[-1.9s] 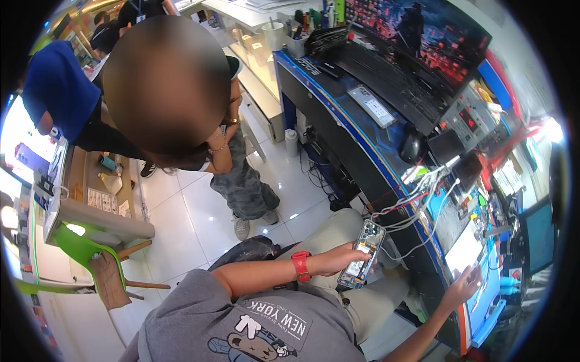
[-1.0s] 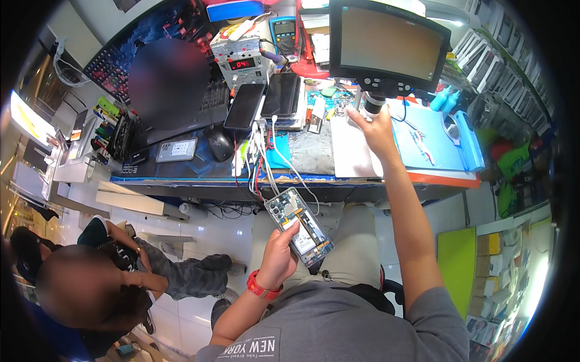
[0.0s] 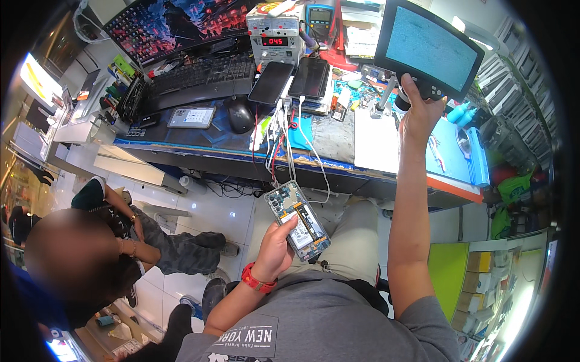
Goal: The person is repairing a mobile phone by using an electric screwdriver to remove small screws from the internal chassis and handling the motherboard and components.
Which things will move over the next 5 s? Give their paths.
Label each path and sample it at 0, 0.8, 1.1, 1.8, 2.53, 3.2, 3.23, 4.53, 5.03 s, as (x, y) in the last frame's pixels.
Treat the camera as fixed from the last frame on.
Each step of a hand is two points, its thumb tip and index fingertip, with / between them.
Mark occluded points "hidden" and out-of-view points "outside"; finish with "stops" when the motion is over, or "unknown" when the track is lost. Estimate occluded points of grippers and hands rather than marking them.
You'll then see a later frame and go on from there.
opened smartphone with exposed internals: (298, 220) (299, 220) (296, 220) (299, 210) (358, 149) (359, 143) stops
digital microscope with screen and metal stand: (408, 91) (408, 89) (409, 90) (387, 110) (493, 209) (480, 175) (480, 174) (457, 67) (440, 61)
black cable: hidden hidden hidden hidden (428, 99) (428, 99) (428, 99) (416, 105) (413, 99)
left hand: (292, 217)/(302, 208) (293, 216)/(304, 208) (292, 216)/(302, 208) (292, 205)/(302, 197) (359, 143)/(365, 140) (353, 145)/(358, 146) (353, 145)/(358, 146) (404, 102)/(397, 91) (411, 74)/(402, 72)
right hand: (401, 78)/(412, 73) (403, 76)/(412, 72) (397, 114)/(417, 99) (367, 108)/(371, 97) (468, 188)/(461, 197) (449, 184)/(449, 193) (449, 181)/(449, 191) (430, 77)/(433, 87) (419, 67)/(419, 73)

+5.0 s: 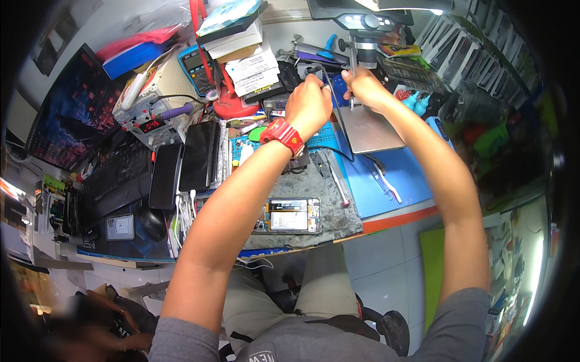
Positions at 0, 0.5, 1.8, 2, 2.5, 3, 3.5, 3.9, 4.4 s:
digital microscope with screen and metal stand: (364, 54) (356, 47) (352, 50) (354, 50) (354, 55) stops
black cable: (341, 122) (345, 119) (345, 126) (345, 126) (351, 133) stops
thin metal hand tool: (380, 180) (380, 180) (380, 180) (380, 180) (380, 180) (375, 157) (405, 173) (213, 311) (36, 248)
left hand: (330, 89)/(319, 91) (334, 96)/(323, 97) (352, 123)/(337, 112) (349, 120)/(338, 115) (272, 260)/(268, 246) (233, 326)/(229, 318) (247, 317)/(241, 308) (229, 302)/(217, 291) (42, 240)/(33, 238)
right hand: (341, 71)/(345, 77) (334, 54)/(335, 59) (331, 55)/(337, 59) (336, 64)/(344, 64) (364, 149)/(370, 145) (382, 160)/(388, 154) (405, 179)/(407, 167) (239, 301)/(236, 295) (255, 287)/(242, 270)

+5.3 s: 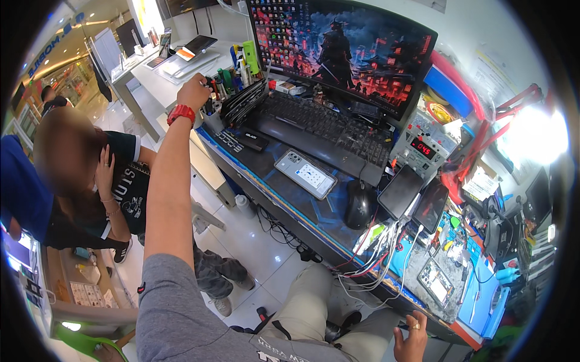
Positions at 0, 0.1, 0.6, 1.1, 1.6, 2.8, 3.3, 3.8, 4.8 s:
left hand: (209, 90)/(203, 83) (210, 89)/(205, 82) (214, 84)/(212, 78) (218, 93)/(217, 86) (186, 78)/(176, 69) (368, 343)/(374, 338) (332, 330)/(330, 324) (324, 322)/(321, 317) (339, 302)/(338, 295)
right hand: (400, 328)/(410, 315) (399, 328)/(410, 315) (399, 328)/(408, 316) (398, 330)/(406, 317) (390, 339)/(404, 327) (458, 298)/(460, 295) (460, 275)/(464, 271) (457, 253)/(464, 239) (444, 302)/(454, 294)

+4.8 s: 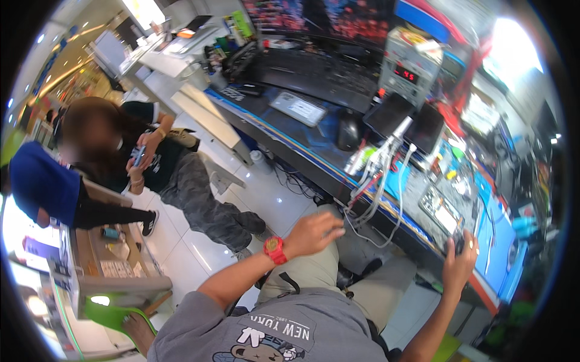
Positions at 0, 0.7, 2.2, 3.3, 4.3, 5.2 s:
lime green electric screwdriver: (241, 24) (242, 28) (401, 274) (421, 291) (419, 283) (408, 285)
left hand: (339, 231)/(338, 224) (240, 17)/(227, 12) (393, 266)/(393, 271) (425, 217)/(433, 178) (421, 219)/(430, 179) (420, 219)/(428, 180)
right hand: (456, 243)/(467, 234) (422, 299)/(429, 297) (410, 276)/(436, 258) (449, 285)/(438, 264) (429, 281)/(433, 264) (416, 285)/(421, 264)

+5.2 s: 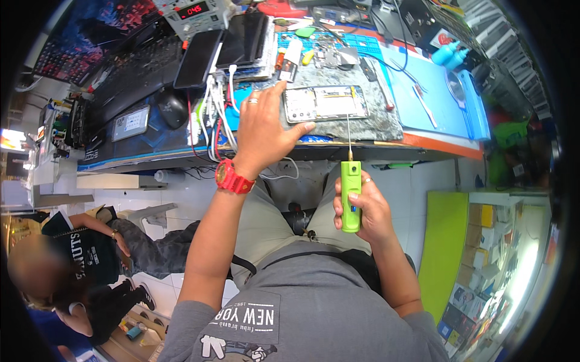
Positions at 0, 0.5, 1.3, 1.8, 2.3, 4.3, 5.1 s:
lime green electric screwdriver: (351, 196) (354, 194) (356, 190) (352, 191) (353, 191) (326, 204) (327, 205)
right hand: (352, 196)/(346, 169) (362, 195)/(350, 163) (370, 188)/(351, 161) (355, 195)/(348, 164) (361, 191)/(349, 163) (329, 176)/(310, 181) (330, 177)/(312, 181)

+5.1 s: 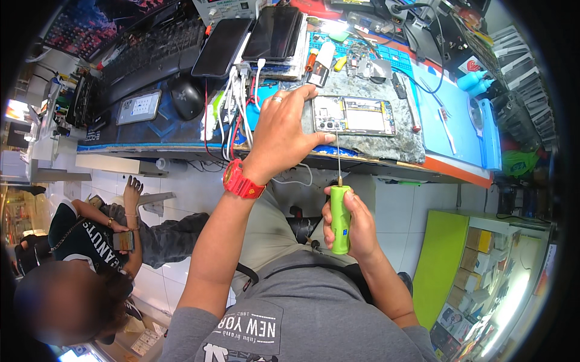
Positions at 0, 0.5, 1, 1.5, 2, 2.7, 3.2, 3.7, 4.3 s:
right hand: (348, 191)/(328, 192) (351, 191)/(330, 192) (358, 189)/(332, 190) (365, 188)/(338, 188) (356, 190)/(332, 190) (362, 188)/(336, 188) (354, 192)/(329, 193) (355, 191)/(324, 195) (361, 190)/(331, 194)

